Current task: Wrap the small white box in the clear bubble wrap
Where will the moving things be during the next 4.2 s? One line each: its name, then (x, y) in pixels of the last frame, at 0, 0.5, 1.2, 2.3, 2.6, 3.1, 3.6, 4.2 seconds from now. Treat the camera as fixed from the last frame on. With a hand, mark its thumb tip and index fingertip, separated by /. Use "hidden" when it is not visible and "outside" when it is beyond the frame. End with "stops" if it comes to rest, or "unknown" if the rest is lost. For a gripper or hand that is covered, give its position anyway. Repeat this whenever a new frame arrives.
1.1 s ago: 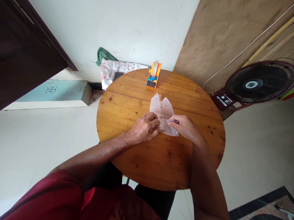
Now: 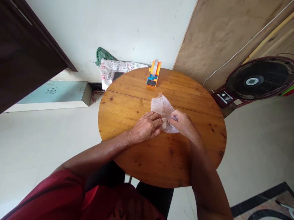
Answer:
right hand: (169, 120)/(172, 121) (167, 118)/(168, 115) (166, 117)/(165, 109) (167, 123)/(162, 107) (169, 120)/(165, 106) (166, 124)/(160, 110) (169, 114)/(167, 112) (166, 115)/(161, 114)

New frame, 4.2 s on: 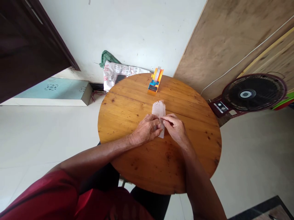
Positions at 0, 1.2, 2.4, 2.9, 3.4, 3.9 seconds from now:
left hand: (160, 129)/(159, 130) (160, 129)/(159, 130) (160, 128)/(158, 129) (160, 129)/(158, 130) (160, 130)/(163, 126) (159, 129)/(162, 126)
right hand: (165, 120)/(160, 119) (165, 118)/(163, 116) (166, 100)/(165, 104) (163, 108)/(165, 109) (164, 107)/(165, 109) (163, 105)/(164, 105)

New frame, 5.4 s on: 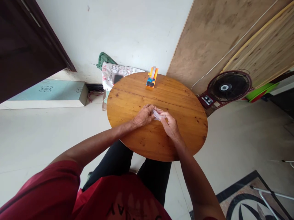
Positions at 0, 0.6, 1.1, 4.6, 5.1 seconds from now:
clear bubble wrap sheet: (157, 116) (156, 117) (160, 112) (158, 108) (158, 108)
left hand: (154, 116)/(157, 111) (150, 120)/(159, 110) (159, 114)/(161, 111) (161, 110)/(163, 105) (161, 110)/(164, 106)
right hand: (160, 116)/(158, 117) (157, 125)/(154, 117) (160, 121)/(163, 106) unknown

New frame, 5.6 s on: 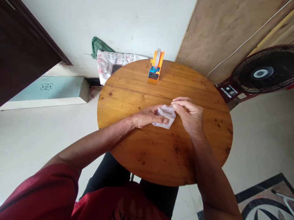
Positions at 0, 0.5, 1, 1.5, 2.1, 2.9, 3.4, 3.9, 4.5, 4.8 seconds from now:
clear bubble wrap sheet: (164, 117) (162, 115) (160, 117) (161, 116) (161, 110) (162, 114) stops
small white box with red logo: (164, 119) (163, 118) (162, 118) (162, 117) (163, 110) (163, 113) stops
left hand: (169, 123)/(171, 115) (170, 118)/(168, 111) (160, 113)/(167, 109) (161, 111)/(166, 106) (158, 106)/(165, 101) (162, 108)/(164, 105) (165, 114)/(168, 114) (161, 110)/(163, 111) (165, 110)/(162, 104) (161, 109)/(161, 103)
right hand: (174, 105)/(172, 106) (170, 110)/(166, 112) (169, 113)/(162, 112) (171, 116)/(162, 112) (171, 118)/(175, 99) (162, 120)/(164, 104) (163, 121)/(166, 101) (164, 124)/(167, 101) (167, 111)/(169, 101) (171, 110)/(174, 99)

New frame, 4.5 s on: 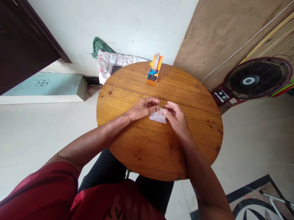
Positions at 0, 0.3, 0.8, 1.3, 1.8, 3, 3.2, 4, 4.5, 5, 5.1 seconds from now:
clear bubble wrap sheet: (158, 116) (159, 115) (159, 114) (162, 114) (162, 115) (165, 116) (166, 117) (161, 117) (159, 119) (160, 115) (161, 115)
small white box with red logo: (159, 116) (160, 115) (161, 114) (163, 114) (162, 116) (163, 120) (164, 120) (160, 123) stops
left hand: (161, 109)/(159, 104) (158, 108)/(158, 103) (156, 116)/(162, 104) (159, 116)/(163, 106) (159, 116)/(162, 108) (163, 122)/(167, 105) (164, 125)/(171, 107) (162, 113)/(163, 113) (157, 114)/(164, 106) (160, 110)/(162, 103) (162, 110)/(162, 102)
right hand: (164, 111)/(165, 102) (167, 110)/(170, 100) (160, 121)/(160, 104) (161, 121)/(162, 103) (164, 112)/(162, 110) (178, 104)/(174, 106) (180, 102)/(177, 106) (185, 102)/(186, 102) (160, 117)/(157, 115) (168, 111)/(169, 117) (167, 112)/(171, 116)

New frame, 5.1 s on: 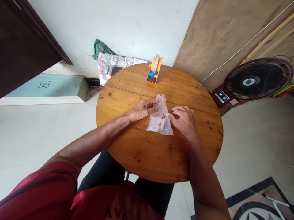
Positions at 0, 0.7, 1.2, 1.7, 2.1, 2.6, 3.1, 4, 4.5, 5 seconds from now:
left hand: (161, 111)/(161, 103) (163, 118)/(160, 119) (156, 107)/(154, 105) (152, 111)/(153, 110) (161, 129)/(170, 115) (163, 122)/(159, 116) (153, 111)/(154, 112) (155, 116)/(162, 115) (156, 119)/(156, 123) (156, 119)/(155, 119)
right hand: (167, 113)/(170, 118) (163, 114)/(163, 117) (160, 122)/(160, 115) (169, 116)/(167, 119) (171, 116)/(169, 118) (168, 111)/(169, 113) (174, 115)/(171, 116) unknown

